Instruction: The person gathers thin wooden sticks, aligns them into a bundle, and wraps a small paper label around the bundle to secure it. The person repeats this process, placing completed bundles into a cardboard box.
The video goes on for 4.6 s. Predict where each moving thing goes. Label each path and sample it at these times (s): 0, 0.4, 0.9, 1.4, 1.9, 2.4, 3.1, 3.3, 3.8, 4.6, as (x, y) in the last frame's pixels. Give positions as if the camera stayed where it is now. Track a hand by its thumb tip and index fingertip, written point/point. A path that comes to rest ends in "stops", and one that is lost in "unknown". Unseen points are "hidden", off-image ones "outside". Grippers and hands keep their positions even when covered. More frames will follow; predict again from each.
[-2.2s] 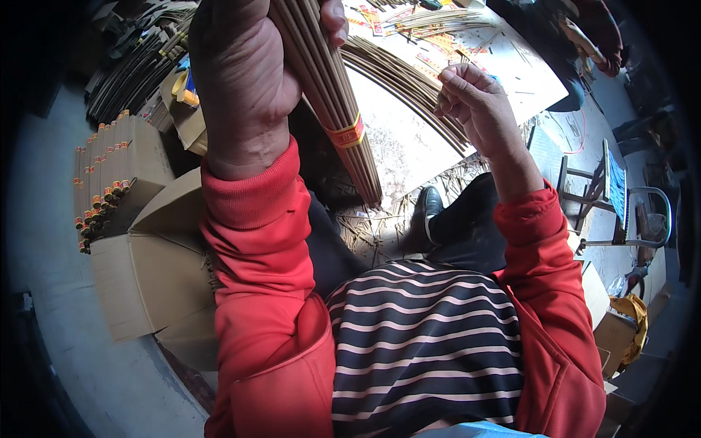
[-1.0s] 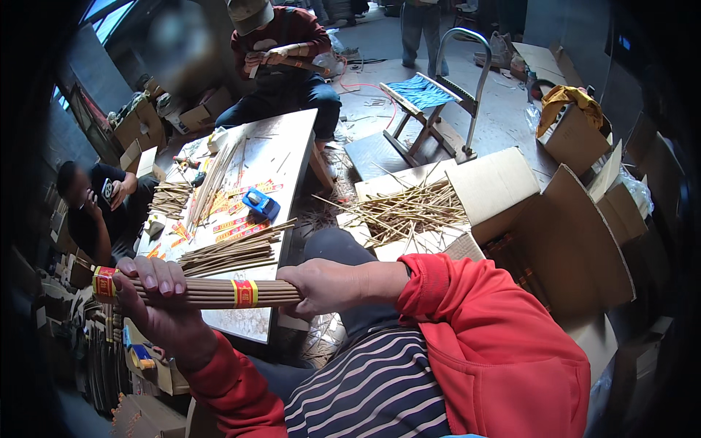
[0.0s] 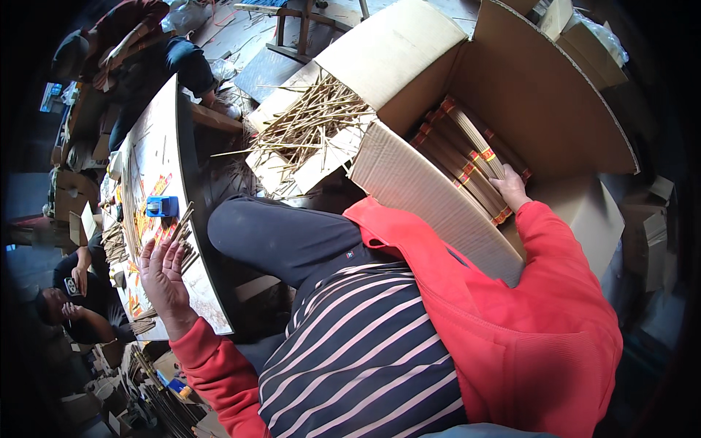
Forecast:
stick bundle with red and yellow labels: (476, 140) (480, 144) (479, 141) (478, 126) hidden hidden hidden hidden hidden hidden
left hand: (156, 247)/(152, 240) (163, 277)/(160, 274) (158, 315)/(158, 311) (174, 342)/(173, 339) (233, 416)/(232, 415) (292, 411)/(293, 411) (318, 356)/(307, 354) (318, 354)/(310, 352) (316, 351)/(310, 350) (319, 350)/(314, 347)
right hand: (491, 179)/(499, 170) (501, 165)/(506, 159) (500, 163)/(503, 159) (495, 151)/(491, 144) (433, 13)/(428, 5) (191, 179)/(187, 176) (188, 247)/(190, 246) (193, 252)/(195, 251) (194, 263)/(196, 263) (203, 258)/(205, 260)

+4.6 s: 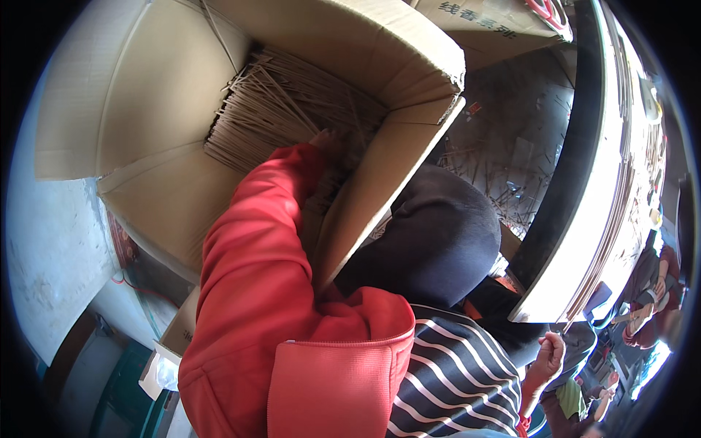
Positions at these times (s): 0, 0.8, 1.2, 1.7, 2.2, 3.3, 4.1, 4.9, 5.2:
bunch of unlabelled thin brown sticks: (307, 126) (292, 119) (282, 94) (188, 64) (118, 77) (537, 345) (556, 331) (586, 300) (589, 308)
left hand: (339, 152)/(345, 142) (331, 151)/(338, 143) (320, 110)/(329, 95) outside unknown
right hand: (548, 342)/(547, 337) (540, 339)/(539, 335) (534, 337)/(534, 333) (533, 341)/(533, 337) (535, 341)/(534, 337) (601, 387)/(576, 345) (511, 392)/(524, 353) (563, 358)/(566, 305) (554, 365)/(563, 316)

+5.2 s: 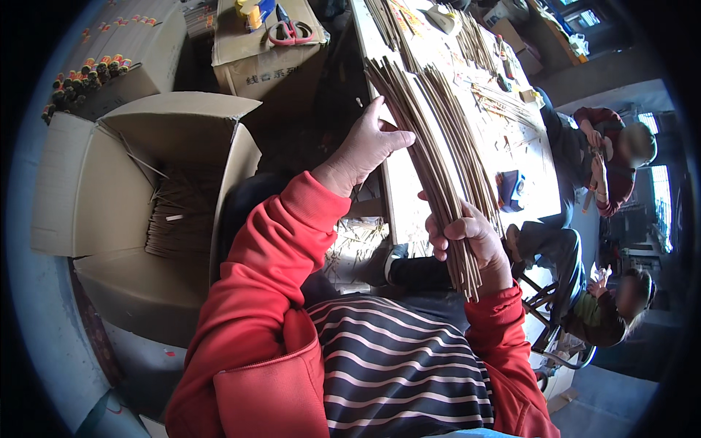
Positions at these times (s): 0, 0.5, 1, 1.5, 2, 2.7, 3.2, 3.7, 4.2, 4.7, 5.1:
bunch of unlabelled thin brown sticks: (430, 166) (441, 179) (443, 180) (432, 182) (443, 189) (428, 203) (431, 188) (420, 191) (412, 196) (417, 221) (421, 203)
left hand: (417, 135)/(401, 99) (419, 143)/(393, 103) (373, 108)/(367, 103) (402, 133)/(395, 111) (390, 119)/(370, 77) (365, 100)/(341, 81) (408, 131)/(409, 116) (388, 130)/(398, 116) (369, 117)/(372, 113) (311, 90)/(300, 85) (302, 82)/(295, 77)
right hand: (452, 234)/(425, 197) (465, 244)/(433, 204) (471, 255)/(436, 210) (464, 262)/(428, 219) (471, 270)/(436, 228) (467, 299)/(433, 253) (454, 282)/(436, 241) (453, 278)/(432, 242) (444, 284)/(427, 241) (446, 294)/(434, 257) (461, 265)/(450, 241)

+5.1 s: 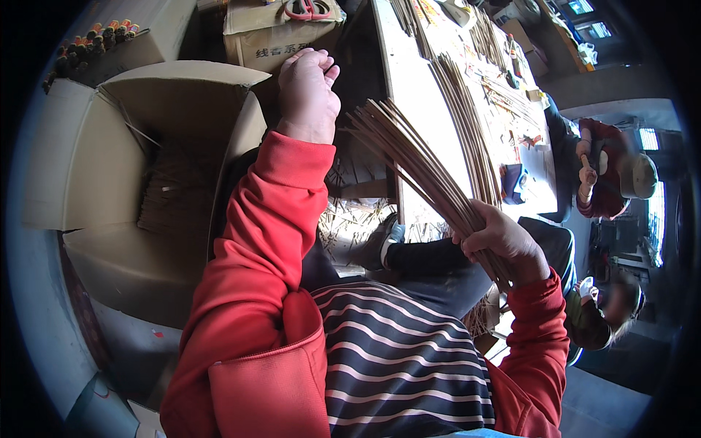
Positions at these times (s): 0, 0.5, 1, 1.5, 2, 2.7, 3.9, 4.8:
bunch of unlabelled thin brown sticks: (432, 184) (436, 156) (441, 154) (437, 160) (425, 158) (428, 161) (516, 103) (495, 134)
left hand: (320, 54)/(312, 49) (339, 56)/(324, 50) (424, 122)/(433, 116) (421, 121)/(430, 118) (417, 120)/(424, 116) (422, 113)/(437, 116) (539, 113)/(535, 76) (504, 78)/(504, 74)
right hand: (468, 249)/(458, 224) (476, 232)/(467, 213) (474, 226)/(454, 198) (462, 218)/(447, 189) (453, 212)/(440, 188) (458, 201)/(439, 186) (475, 197)/(481, 163) (516, 237)/(474, 191)

